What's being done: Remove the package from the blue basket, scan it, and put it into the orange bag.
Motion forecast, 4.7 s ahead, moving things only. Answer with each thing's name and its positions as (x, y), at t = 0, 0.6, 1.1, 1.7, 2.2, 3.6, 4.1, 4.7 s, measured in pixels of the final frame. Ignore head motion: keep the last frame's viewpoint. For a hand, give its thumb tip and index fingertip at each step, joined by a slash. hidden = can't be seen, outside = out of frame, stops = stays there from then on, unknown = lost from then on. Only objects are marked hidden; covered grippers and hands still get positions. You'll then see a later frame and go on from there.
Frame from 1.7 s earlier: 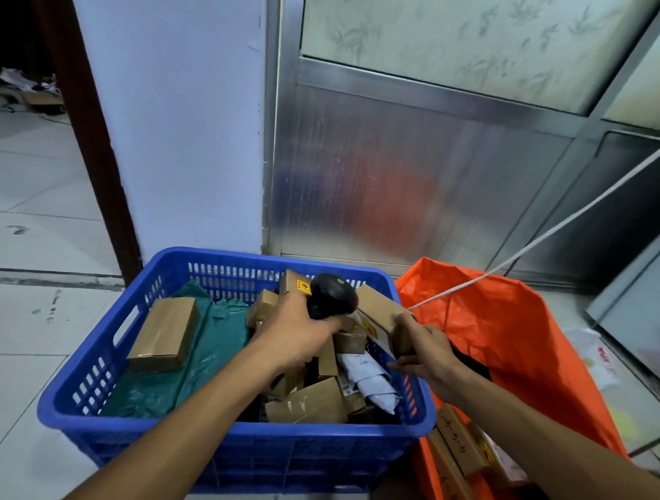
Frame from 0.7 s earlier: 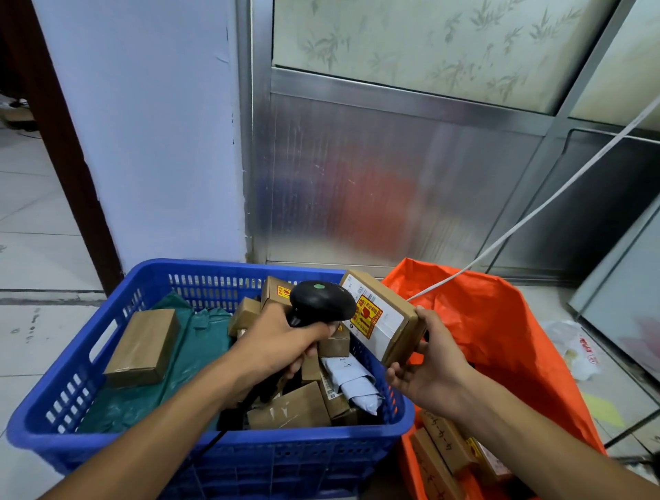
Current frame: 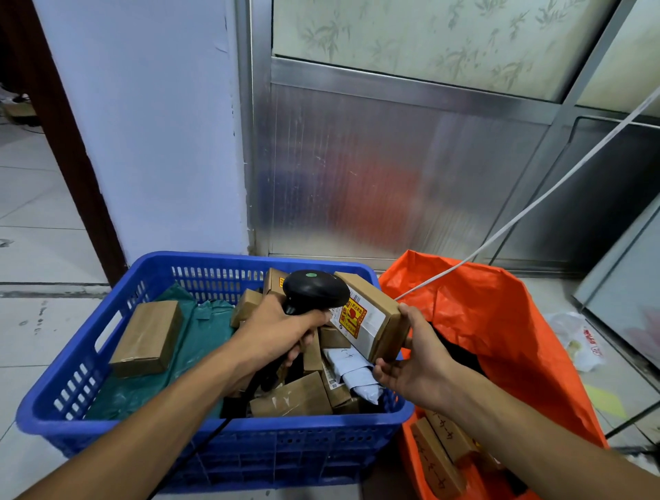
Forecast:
black handheld barcode scanner: (312, 294) (313, 294) (310, 295) (313, 306) (312, 305) (304, 295) (293, 285) (298, 288)
cardboard box with yellow sticker on white label: (368, 316) (369, 317) (371, 315) (400, 310) (452, 335) (440, 428) stops
left hand: (330, 314)/(320, 332) (329, 315)/(321, 331) (326, 314)/(315, 332) (322, 327)/(317, 338) (323, 327)/(316, 339) (314, 317)/(309, 329) (303, 306)/(299, 316) (307, 310)/(303, 319)
right hand: (394, 306)/(375, 333) (394, 304)/(375, 334) (397, 301)/(380, 331) (417, 297)/(406, 319) (457, 326)/(461, 342) (442, 386)/(458, 394) (329, 380)/(336, 367) (314, 404)/(317, 397)

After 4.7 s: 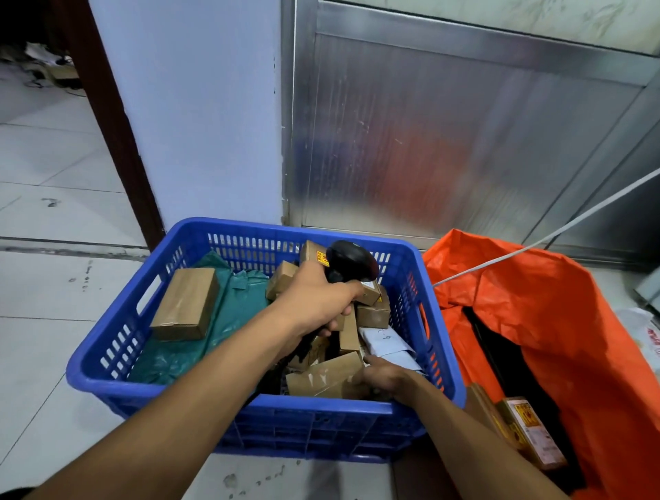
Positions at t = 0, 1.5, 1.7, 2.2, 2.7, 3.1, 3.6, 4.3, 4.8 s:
black handheld barcode scanner: (350, 264) (347, 267) (348, 269) (355, 270) (355, 264) (350, 262) (352, 265) (357, 270) (361, 274)
small taped cardboard box with white label: (328, 378) (365, 357) (378, 337) (418, 295) (409, 280) (407, 281) (415, 278) (488, 301) (523, 376)
left hand: (359, 289)/(355, 299) (355, 291)/(349, 297) (356, 296)/(350, 302) (367, 294)/(362, 304) (380, 287)/(368, 297) (375, 285)/(364, 296) (377, 290)/(368, 301) (379, 296)/(371, 306) (380, 301)/(371, 310)
right hand: (352, 385)/(354, 378) (378, 369)/(379, 328) (395, 360)/(394, 311) (430, 331)/(432, 284) (427, 317)/(421, 276) (427, 317)/(420, 277) (431, 312)/(429, 273) (495, 328)/(498, 285) (519, 370)/(516, 351)

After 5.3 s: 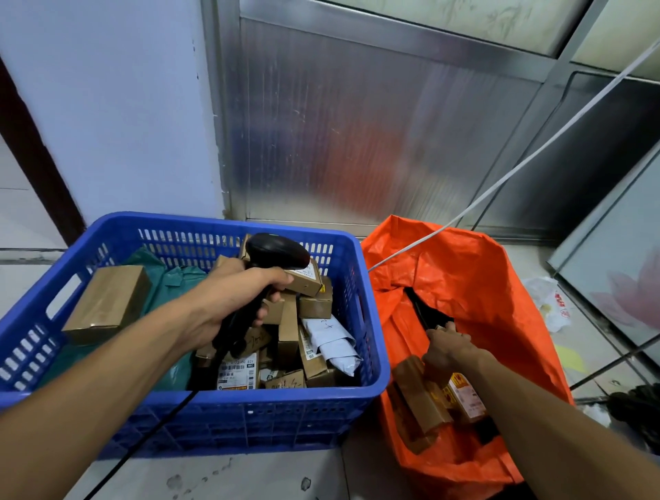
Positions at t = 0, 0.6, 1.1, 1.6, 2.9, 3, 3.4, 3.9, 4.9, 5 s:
black handheld barcode scanner: (273, 255) (264, 252) (259, 247) (251, 244) (223, 227) (226, 228) (234, 232) (248, 243) (265, 252) (265, 251)
small taped cardboard box with white label: (439, 359) (426, 342) (416, 329) stops
cardboard box with large white shipping label: (253, 339) (253, 339) (253, 339) (253, 339) (265, 339) (274, 336) (281, 334) (300, 305) (320, 274) (320, 273)
left hand: (294, 279)/(287, 288) (285, 276)/(280, 283) (279, 271)/(276, 277) (271, 268)/(268, 274) (246, 250)/(244, 256) (248, 251)/(246, 256) (254, 258)/(252, 262) (264, 268)/(262, 276) (286, 275)/(279, 283) (287, 275)/(278, 284)
right hand: (430, 353)/(432, 342) (373, 310)/(377, 304) (264, 384)/(274, 386) (286, 393)/(303, 393) (259, 324)/(275, 325) (273, 327)/(285, 324) (284, 325)/(297, 329) (314, 301)/(317, 303) (331, 278)/(335, 253) (335, 276)/(339, 252)

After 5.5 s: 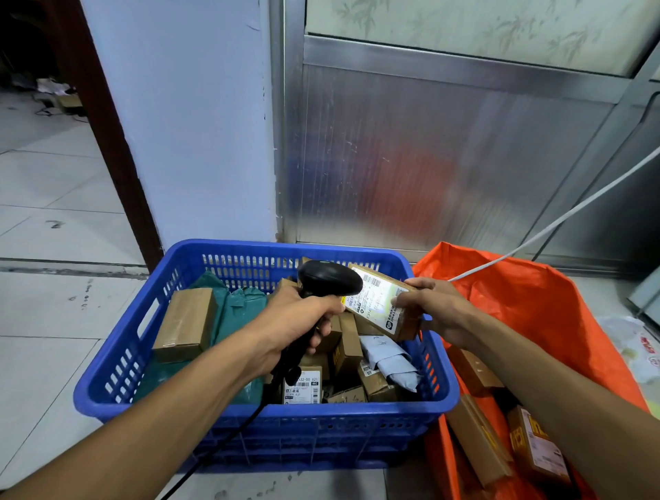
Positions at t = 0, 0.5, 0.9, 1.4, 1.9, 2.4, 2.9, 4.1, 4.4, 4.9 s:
black handheld barcode scanner: (327, 281) (327, 282) (327, 282) (336, 286) (337, 289) (332, 289) (336, 285) (328, 277) (317, 273) (317, 273)
cardboard box with large white shipping label: (381, 302) (384, 304) (413, 299) (493, 327) (520, 405) (476, 414) (504, 421) stops
flat cardboard box with white label and yellow sticker: (348, 342) (348, 342) (348, 342) (348, 342) (348, 342) (348, 342) (348, 342) (348, 335) (353, 341) (366, 343)
left hand: (345, 308)/(337, 316) (345, 308)/(339, 315) (343, 309)/(332, 313) (351, 312)/(348, 317) (350, 316)/(345, 321) (345, 314)/(337, 319) (347, 311)/(343, 315) (340, 300)/(339, 306) (330, 295)/(328, 299) (335, 294)/(329, 301)
right hand: (393, 306)/(396, 289) (396, 307)/(398, 292) (425, 304)/(430, 280) (509, 339)/(516, 319) (511, 401)/(534, 400) (470, 396)/(474, 399) (440, 323)/(438, 319) (344, 350)/(343, 341) (350, 347)/(353, 338) (379, 334)/(377, 325)

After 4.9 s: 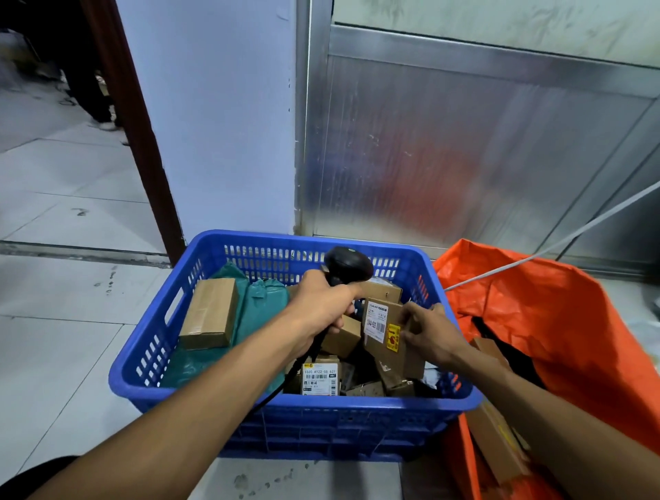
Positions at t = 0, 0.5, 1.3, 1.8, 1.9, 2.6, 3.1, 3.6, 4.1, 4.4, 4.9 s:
black handheld barcode scanner: (346, 267) (350, 269) (359, 282) (367, 288) stops
flat cardboard box with white label and yellow sticker: (392, 338) (419, 316) (433, 315) (438, 310) (438, 310) (478, 303) (516, 303) (538, 381) (539, 420) (520, 421) (505, 425)
left hand: (365, 288)/(358, 296) (368, 289)/(360, 300) (372, 305)/(366, 310) (385, 310)/(377, 322) (386, 311)/(378, 322) (384, 314)/(379, 325) (386, 319)/(383, 327) (384, 321)/(379, 328) stops
right hand: (402, 330)/(400, 321) (457, 315)/(443, 288) (464, 309)/(456, 283) (467, 306)/(461, 281) (467, 306)/(460, 281) (510, 309)/(503, 277) (542, 314)/(545, 279) (535, 363)/(539, 349) (508, 374)/(514, 376) (486, 388)/(496, 374) (463, 324)/(465, 325)

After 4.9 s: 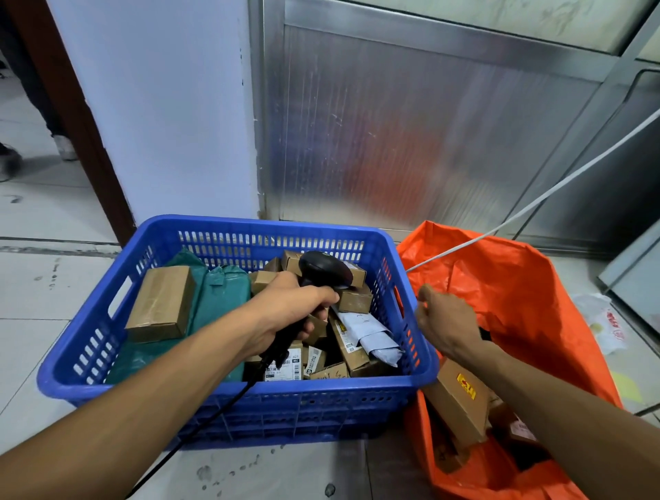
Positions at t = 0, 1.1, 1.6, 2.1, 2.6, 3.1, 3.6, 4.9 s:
black handheld barcode scanner: (323, 272) (306, 259) (302, 257) (313, 264) (313, 267) (304, 259) (305, 259) (335, 296)
pale grey plastic mailer: (372, 337) (354, 320) (357, 304) (382, 282) (384, 262) (367, 259) (367, 264) (370, 312)
left hand: (336, 299)/(332, 306) (321, 284)/(318, 292) (317, 282)/(316, 289) (326, 288)/(323, 292) (328, 289)/(326, 298) (327, 281)/(319, 291) (327, 281)/(321, 291) (321, 323)/(318, 321)
right hand: (421, 303)/(423, 303) (381, 346)/(380, 335) (384, 296)/(396, 289) (430, 271)/(425, 269) (434, 255)/(426, 254) (421, 253)/(414, 251) (416, 256)/(410, 257) (426, 282)/(415, 276)

